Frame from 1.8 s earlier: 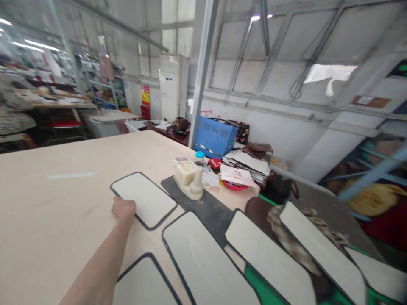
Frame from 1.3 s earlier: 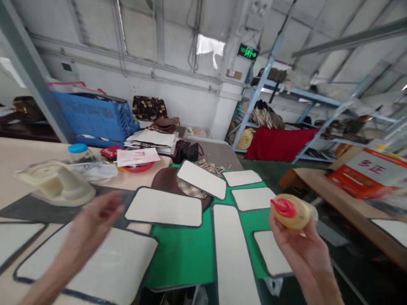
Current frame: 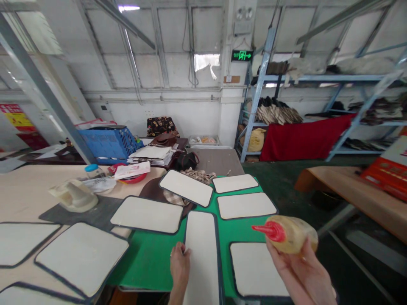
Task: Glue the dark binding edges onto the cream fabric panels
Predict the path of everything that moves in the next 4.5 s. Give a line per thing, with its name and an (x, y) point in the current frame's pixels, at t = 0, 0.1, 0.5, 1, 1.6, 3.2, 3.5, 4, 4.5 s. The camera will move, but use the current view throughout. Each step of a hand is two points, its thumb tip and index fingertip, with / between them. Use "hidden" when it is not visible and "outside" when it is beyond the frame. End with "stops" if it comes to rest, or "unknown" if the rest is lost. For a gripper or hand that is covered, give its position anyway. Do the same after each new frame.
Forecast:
glue bottle with red nozzle: (288, 234) (288, 233) (277, 220) (253, 216) (206, 220) (180, 230) (179, 232) (177, 237) (171, 244)
long cream panel with dark binding: (202, 258) (202, 256) (202, 275) outside hidden hidden hidden hidden hidden
left hand: (187, 250)/(187, 251) (187, 247)/(187, 248) (172, 265)/(181, 259) unknown
right hand: (303, 229)/(291, 220) (303, 229)/(290, 219) (295, 215)/(281, 203) (271, 211)/(254, 192) (212, 216)/(206, 192) (189, 231)/(187, 197) (187, 237)/(187, 201) (186, 246)/(195, 209) (180, 253)/(186, 222)

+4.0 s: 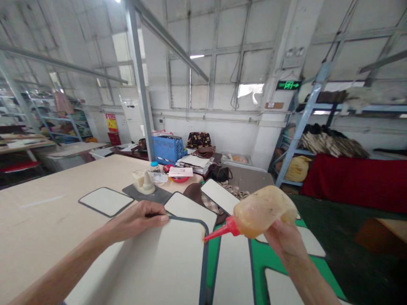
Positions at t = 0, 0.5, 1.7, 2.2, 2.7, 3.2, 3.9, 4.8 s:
glue bottle with red nozzle: (261, 213) (258, 215) (260, 221) (251, 209) (240, 202) (234, 211) (234, 221) (234, 238)
long cream panel with dark binding: (156, 267) (157, 262) (157, 244) (164, 235) (159, 239) (158, 242) (159, 245) (155, 245)
left hand: (172, 217)/(158, 227) (172, 212)/(160, 222) (155, 208)/(153, 213) (152, 211)/(158, 211) (150, 212)/(154, 214) (154, 208)/(157, 209) (159, 198)/(161, 201) (154, 192)/(159, 193)
right hand: (273, 216)/(272, 200) (269, 219)/(266, 207) (270, 227)/(277, 209) (258, 213)/(267, 196) (247, 204)/(252, 190) (241, 212)/(242, 198) (245, 223)/(244, 205) (244, 243)/(240, 215)

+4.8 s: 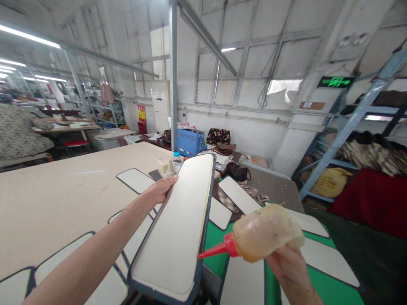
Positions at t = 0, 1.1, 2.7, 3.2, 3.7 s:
glue bottle with red nozzle: (263, 234) (274, 241) (232, 209) (224, 223) (253, 241)
long cream panel with dark binding: (179, 225) (179, 204) (190, 193) (194, 203) (184, 203)
left hand: (182, 178)/(186, 180) (167, 178)/(172, 179) (185, 215)/(190, 212) (204, 178)/(206, 174) (199, 180)/(203, 178)
right hand: (276, 240)/(270, 214) (278, 249)/(293, 231) (245, 208)/(239, 203) (239, 222)/(231, 212) (278, 235)/(263, 224)

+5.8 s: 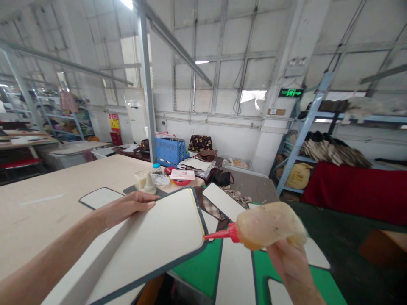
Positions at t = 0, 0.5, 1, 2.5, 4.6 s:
glue bottle with red nozzle: (266, 226) (263, 224) (251, 216) (235, 242) (222, 213)
long cream panel with dark binding: (148, 244) (162, 236) (168, 236) (160, 241) (186, 239)
left hand: (159, 206)/(170, 204) (164, 208)/(172, 203) (167, 207)/(172, 204) (161, 199)/(161, 199) (164, 246)/(166, 232)
right hand: (273, 232)/(278, 212) (269, 228)/(279, 211) (258, 219)/(265, 203) (240, 247)/(245, 222) (232, 210)/(231, 206)

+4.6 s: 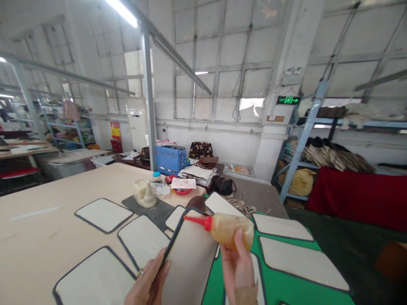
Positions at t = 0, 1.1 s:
glue bottle with red nozzle: (229, 230) (218, 222)
long cream panel with dark binding: (189, 261) (173, 281)
left hand: (165, 271)/(168, 252) (168, 240)/(172, 233)
right hand: (240, 227)/(238, 222) (221, 230)/(229, 214)

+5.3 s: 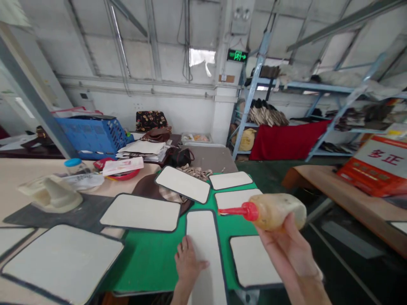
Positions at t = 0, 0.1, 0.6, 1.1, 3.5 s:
glue bottle with red nozzle: (274, 212) (275, 209) (269, 207) (249, 199) (255, 232)
long cream panel with dark binding: (206, 257) (206, 257) (205, 254) (193, 255) hidden
left hand: (203, 260)/(192, 236) (191, 249)/(185, 232) (191, 232)/(187, 237) (180, 228)/(182, 226) unknown
right hand: (292, 207)/(277, 195) (291, 205)/(276, 196) (280, 201)/(270, 196) (258, 195)/(254, 188) (273, 248)/(253, 196)

